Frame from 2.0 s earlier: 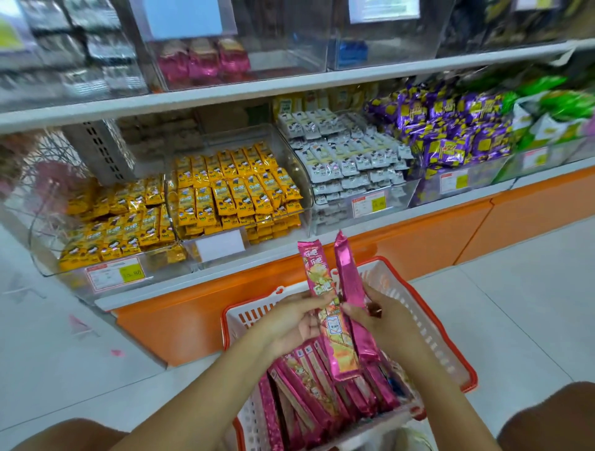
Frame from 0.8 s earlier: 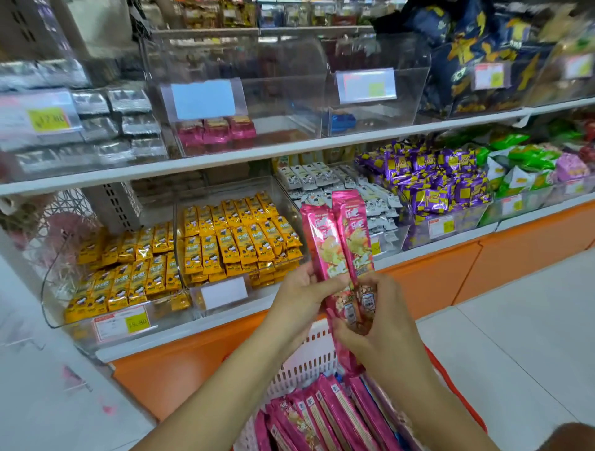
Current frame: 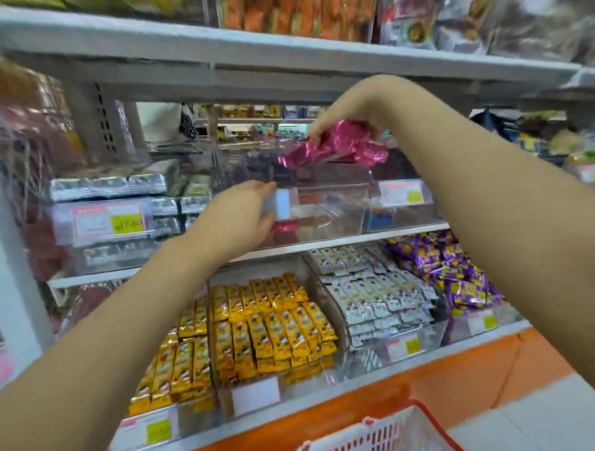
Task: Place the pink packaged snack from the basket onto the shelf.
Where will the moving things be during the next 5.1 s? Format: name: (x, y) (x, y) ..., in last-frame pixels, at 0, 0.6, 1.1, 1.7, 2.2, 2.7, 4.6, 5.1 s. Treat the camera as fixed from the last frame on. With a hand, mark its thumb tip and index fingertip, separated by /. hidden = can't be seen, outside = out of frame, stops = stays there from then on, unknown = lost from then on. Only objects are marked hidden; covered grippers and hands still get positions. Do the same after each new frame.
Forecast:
pair of pink snack packs: (337, 149) (323, 199) (319, 214) stops
pair of pink snack packs: hidden hidden hidden hidden outside outside outside (373, 450)
left hand: (272, 208)/(273, 176) (275, 213)/(277, 174) (273, 216)/(275, 174) (313, 276)/(298, 300) outside outside unknown
right hand: (310, 147)/(324, 150) (299, 204)/(313, 208) (307, 203)/(315, 213) (307, 172)/(340, 190) outside outside outside/(387, 437) outside/(378, 405)

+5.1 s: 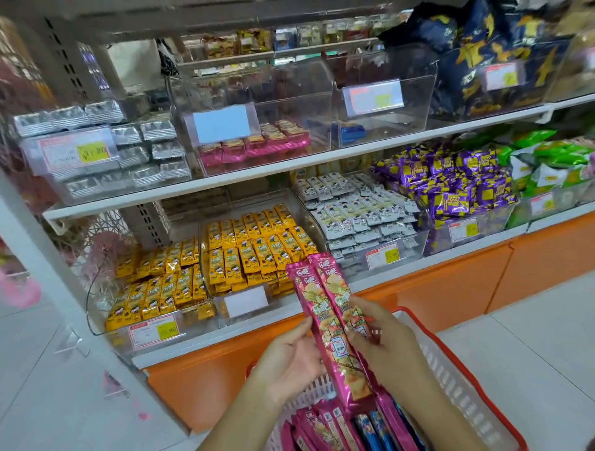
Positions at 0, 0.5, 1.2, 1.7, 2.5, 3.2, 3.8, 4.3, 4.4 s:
pair of pink snack packs: (337, 327) (338, 261) (243, 67) (223, 142) (219, 147) stops
pair of pink snack packs: hidden hidden hidden hidden hidden outside (318, 443) (317, 402) (318, 382)
right hand: (349, 330)/(344, 296) (330, 294)/(347, 242) (235, 71)/(244, 70) (191, 119)/(204, 124) (253, 209)/(292, 211) outside/(356, 413) outside/(336, 418) (315, 424)/(315, 407) (314, 407)/(318, 377)

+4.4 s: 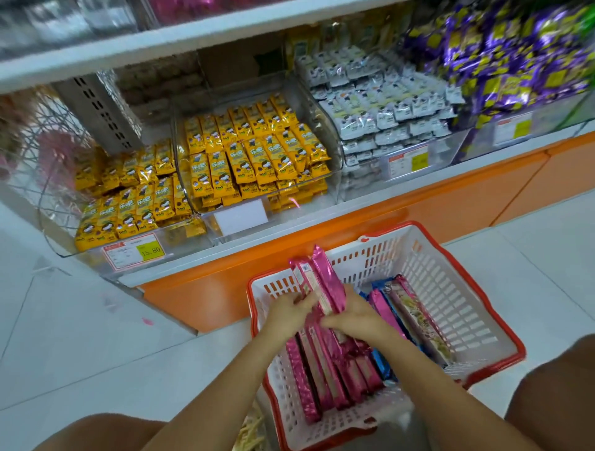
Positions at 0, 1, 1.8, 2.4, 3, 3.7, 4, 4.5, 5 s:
pair of pink snack packs: (325, 299) (350, 271) (352, 262) (371, 206) outside outside outside outside outside
left hand: (323, 288)/(317, 307) (338, 258)/(343, 268) (326, 252)/(341, 255) (346, 201)/(365, 198) outside outside outside (304, 188)/(276, 213) (290, 325)/(291, 325)
right hand: (319, 321)/(324, 294) (366, 277)/(386, 256) (361, 267)/(385, 246) (356, 249)/(393, 192) outside outside outside (302, 106)/(349, 115) (388, 326)/(385, 323)

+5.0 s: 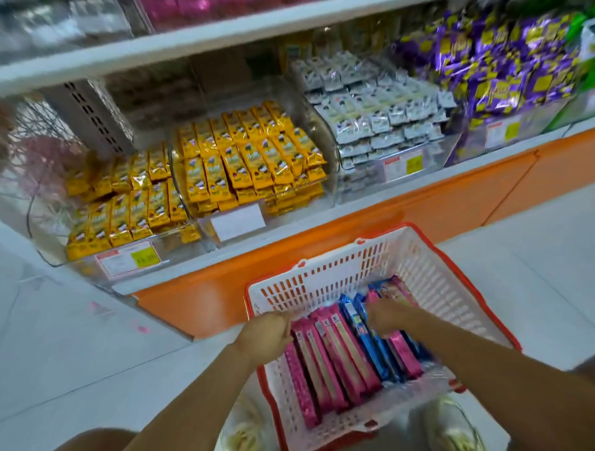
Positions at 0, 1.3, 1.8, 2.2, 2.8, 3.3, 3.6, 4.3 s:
pair of pink snack packs: (349, 353) (339, 319) (343, 285) (344, 231) hidden outside outside outside
left hand: (289, 330)/(290, 330) (319, 313)/(307, 315) (341, 264)/(345, 262) (377, 236)/(368, 234) outside outside outside outside
right hand: (385, 328)/(383, 326) (331, 326)/(333, 315) (364, 291)/(349, 275) (345, 304)/(379, 213) outside outside outside outside

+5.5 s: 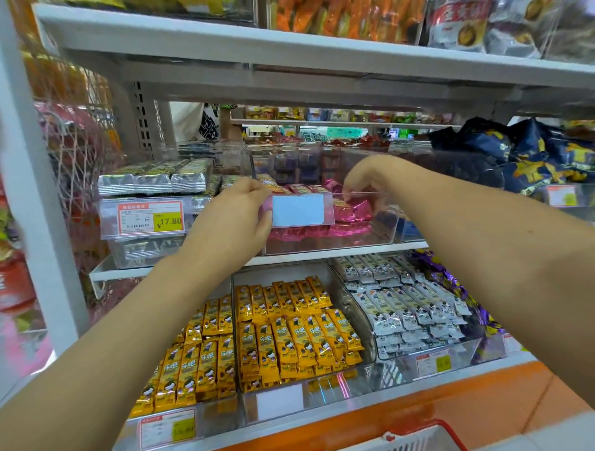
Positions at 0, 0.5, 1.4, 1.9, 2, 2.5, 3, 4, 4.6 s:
pair of pink snack packs: outside outside outside outside outside outside outside outside (447, 256)
left hand: (269, 206)/(269, 192) (269, 207)/(265, 195) outside outside outside outside outside outside/(390, 450) (308, 234)/(315, 241)
right hand: (351, 201)/(355, 210) (351, 200)/(355, 200) (393, 447)/(389, 441) outside outside outside outside outside/(404, 435) (426, 268)/(420, 229)

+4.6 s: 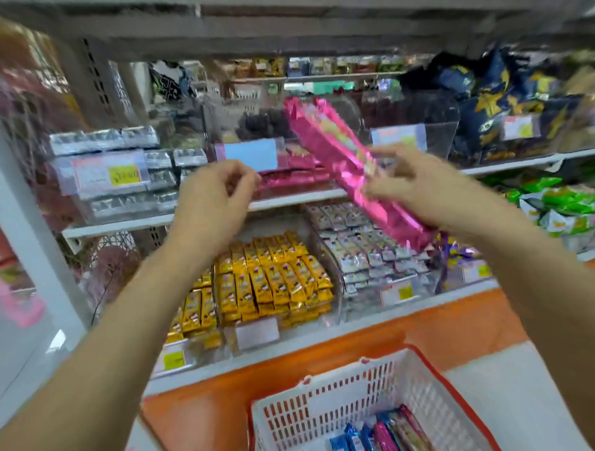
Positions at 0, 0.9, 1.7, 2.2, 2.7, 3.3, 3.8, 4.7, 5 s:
pair of pink snack packs: (356, 172) (264, 136) (275, 140) stops
pair of pink snack packs: outside outside outside outside outside outside outside (354, 401) (358, 394)
left hand: (252, 173)/(262, 181) (211, 151)/(222, 138) (231, 190)/(227, 156) (287, 368)/(275, 389) outside outside outside (342, 390)/(344, 397) (346, 386)/(350, 389)
right hand: (354, 191)/(353, 159) (235, 128)/(253, 121) (242, 109)/(244, 125) (319, 319)/(341, 329) outside outside outside (345, 388)/(345, 371) (345, 406)/(355, 365)

